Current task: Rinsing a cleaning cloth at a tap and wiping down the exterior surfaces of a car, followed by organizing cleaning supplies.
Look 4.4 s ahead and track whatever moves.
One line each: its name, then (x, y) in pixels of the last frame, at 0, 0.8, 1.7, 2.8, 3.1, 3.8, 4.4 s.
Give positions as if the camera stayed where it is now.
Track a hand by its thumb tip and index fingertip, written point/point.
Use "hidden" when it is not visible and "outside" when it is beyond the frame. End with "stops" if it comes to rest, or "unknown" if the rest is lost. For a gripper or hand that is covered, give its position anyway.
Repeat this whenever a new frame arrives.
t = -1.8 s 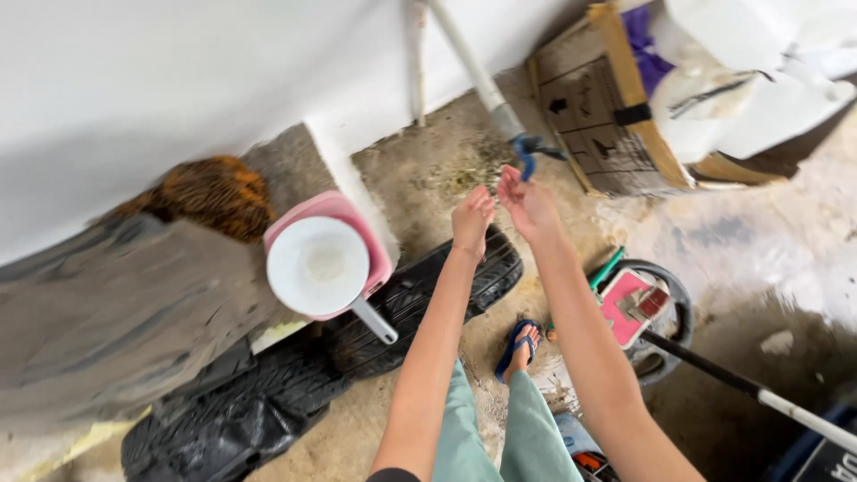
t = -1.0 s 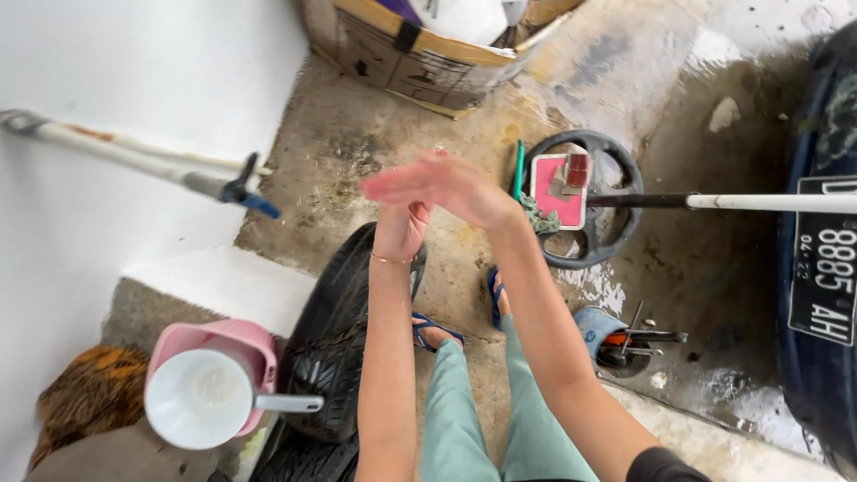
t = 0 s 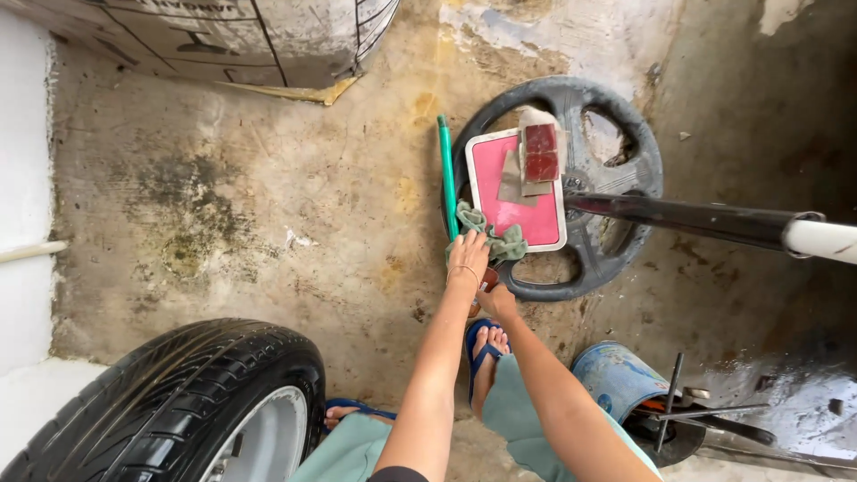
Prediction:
green cleaning cloth: (490, 236) outside hidden (500, 334) (462, 220) (460, 212) outside
brown scrub brush: (487, 281) outside outside stops
pink lid with white rim: (516, 191) (516, 191) (516, 191) (516, 191) (516, 191) (509, 181) (205, 471)
bunch of red and brown sandpaper: (534, 158) (534, 158) (534, 158) (534, 158) (534, 158) (526, 135) (127, 328)
left hand: (483, 250)/(485, 251) outside unknown
right hand: (471, 288)/(493, 291) outside outside (564, 317)/(525, 322) (516, 189)/(556, 174) (503, 155)/(531, 136) outside

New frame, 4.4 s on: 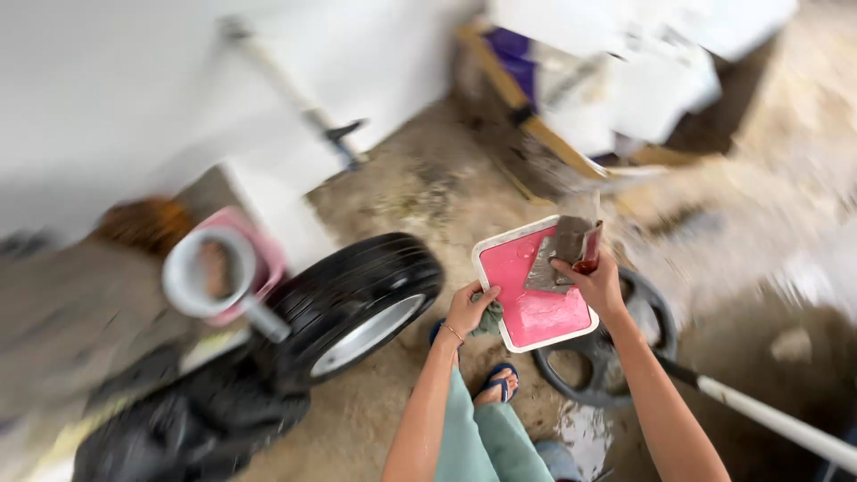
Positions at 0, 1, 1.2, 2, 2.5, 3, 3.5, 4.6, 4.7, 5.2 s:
green cleaning cloth: (487, 316) (166, 468) (152, 450) (102, 328) (84, 326) (120, 331) (354, 296) (491, 300) (490, 303) (430, 311)
pink lid with white rim: (534, 285) (209, 380) (208, 363) (142, 215) (194, 200) stops
bunch of red and brown sandpaper: (570, 249) (195, 263) (204, 261) (215, 264) (222, 266) stops
short green hose: (551, 300) (551, 300) (551, 300) (551, 300) (551, 300) (551, 300) (551, 300) (548, 294) (548, 278) (433, 233)
left hand: (505, 291)/(501, 285) (123, 447)/(136, 440) (112, 428)/(127, 420) (44, 310)/(82, 296) (49, 312)/(73, 294) (100, 311)/(114, 303) (350, 282)/(355, 278) (496, 301)/(494, 294) (495, 304)/(493, 296) (428, 308)/(426, 297)
right hand: (551, 265)/(577, 267) (145, 309)/(179, 264) (163, 276)/(185, 263) (11, 248)/(17, 201) (108, 201)/(91, 198) (87, 197)/(55, 178) (395, 237)/(393, 231) (525, 304)/(537, 308) (526, 298)/(536, 299) (436, 273)/(447, 262)

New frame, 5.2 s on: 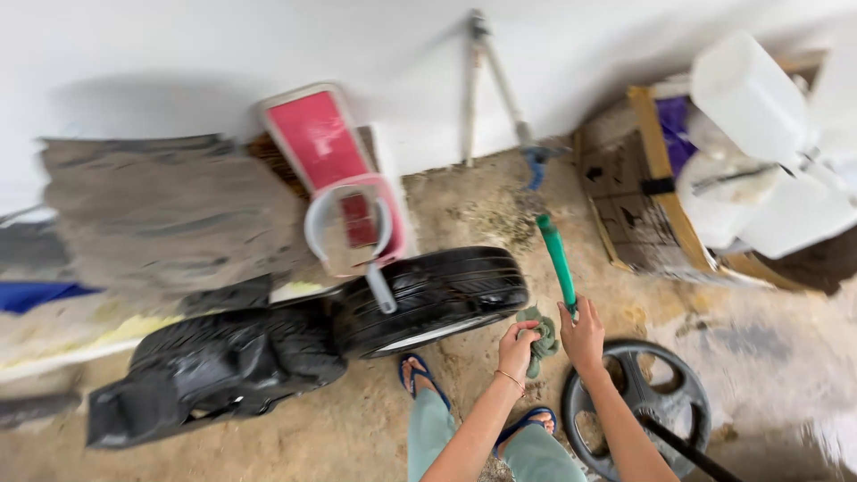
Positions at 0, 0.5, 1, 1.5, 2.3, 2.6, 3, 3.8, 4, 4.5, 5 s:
green cleaning cloth: (538, 337) (426, 329) (426, 339) (514, 299) (498, 194) (510, 201) (508, 196) (516, 196) (483, 201) (503, 200) (529, 223)
short green hose: (558, 265) (386, 213) (392, 213) (402, 204) stops
black tap handle: (546, 150) (546, 150) (546, 150) (546, 150) (553, 158) (552, 178) (552, 178) (526, 155) (530, 156) (557, 164) (557, 164)
left hand: (538, 334)/(536, 322) (406, 326)/(410, 315) (432, 325)/(432, 327) (513, 276)/(514, 285) (516, 191)/(521, 195) (526, 223)/(512, 211) (499, 213)/(492, 222) (503, 187)/(521, 199) (507, 181)/(501, 201) (525, 214)/(510, 207) (502, 199)/(526, 191)
right hand: (559, 305)/(571, 299) (389, 244)/(400, 227) (383, 242)/(388, 228) (495, 184)/(499, 179) (584, 129)/(572, 142) (517, 201)/(514, 202) (508, 194)/(518, 187) (518, 153)/(526, 133) (522, 147)/(529, 136) (527, 161)/(521, 174) (514, 209)/(526, 214)

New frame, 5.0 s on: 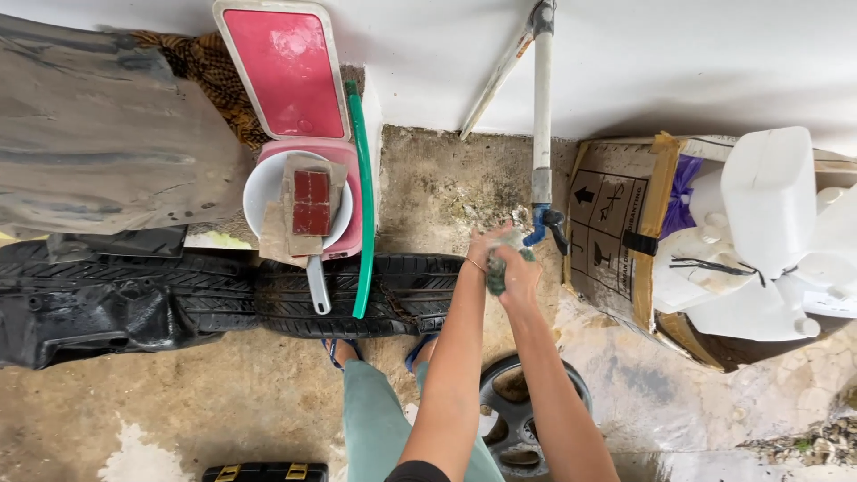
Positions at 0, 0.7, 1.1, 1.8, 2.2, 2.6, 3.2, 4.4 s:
green cleaning cloth: (501, 261) (469, 246) (483, 247) (496, 257) (489, 239) (479, 239) (494, 259) (487, 277)
left hand: (481, 217)/(510, 217) (509, 260)/(485, 248) (459, 236)/(463, 234) (519, 220)/(500, 238) (507, 230)/(480, 229) (505, 254)/(491, 245) (480, 216)/(453, 194) (510, 292)/(513, 275)
right hand: (491, 251)/(501, 258) (493, 274)/(489, 230) (489, 239)/(497, 242) (488, 266)/(498, 271) (496, 253)/(505, 236) (493, 240)/(505, 229) (499, 245)/(497, 252) (498, 260)/(496, 254)

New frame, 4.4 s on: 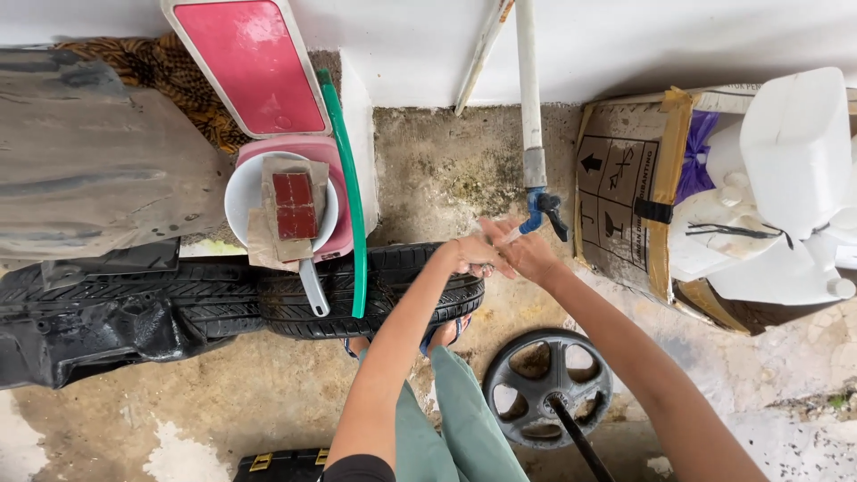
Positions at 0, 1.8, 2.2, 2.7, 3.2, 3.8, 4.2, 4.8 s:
green cleaning cloth: (485, 262) (460, 239) (484, 221) (482, 244) (491, 234) (487, 235) (489, 263) (486, 253)
left hand: (510, 276)/(513, 257) (512, 249)/(485, 247) (510, 253)/(504, 249) (482, 208)/(483, 189) (467, 205)/(500, 215) (504, 232)/(503, 241) (497, 285)/(482, 269) (474, 250)/(476, 244)
right hand: (494, 244)/(492, 238) (500, 250)/(496, 245) (483, 228)/(480, 222) (495, 239)/(481, 240) (511, 211)/(504, 217) (511, 273)/(532, 230) (500, 256)/(478, 228) (476, 270)/(481, 269)

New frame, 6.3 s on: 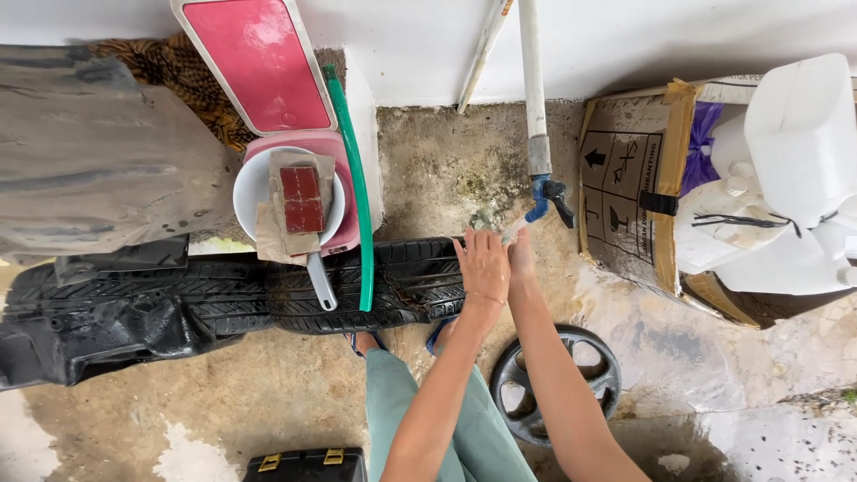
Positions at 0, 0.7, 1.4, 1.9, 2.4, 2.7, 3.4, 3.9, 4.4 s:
green cleaning cloth: (490, 228) (494, 244) (495, 249) (482, 260) (489, 228) (494, 205) (591, 277) (643, 455) outside
black tap handle: (558, 199) (558, 199) (558, 199) (558, 199) (558, 199) (537, 183) (563, 189) stops
left hand: (507, 243)/(494, 244) (485, 208)/(493, 185) (511, 261)/(512, 252) (477, 270)/(477, 218) (465, 213)/(473, 203) (471, 226)/(484, 176) (570, 324)/(568, 313) (633, 414)/(694, 396) outside
right hand: (503, 216)/(488, 227) (510, 238)/(500, 241) (512, 267)/(508, 225) (478, 259)/(477, 238) (446, 241)/(448, 239) (502, 217)/(512, 184) (590, 309)/(581, 323) (647, 428)/(673, 426) outside

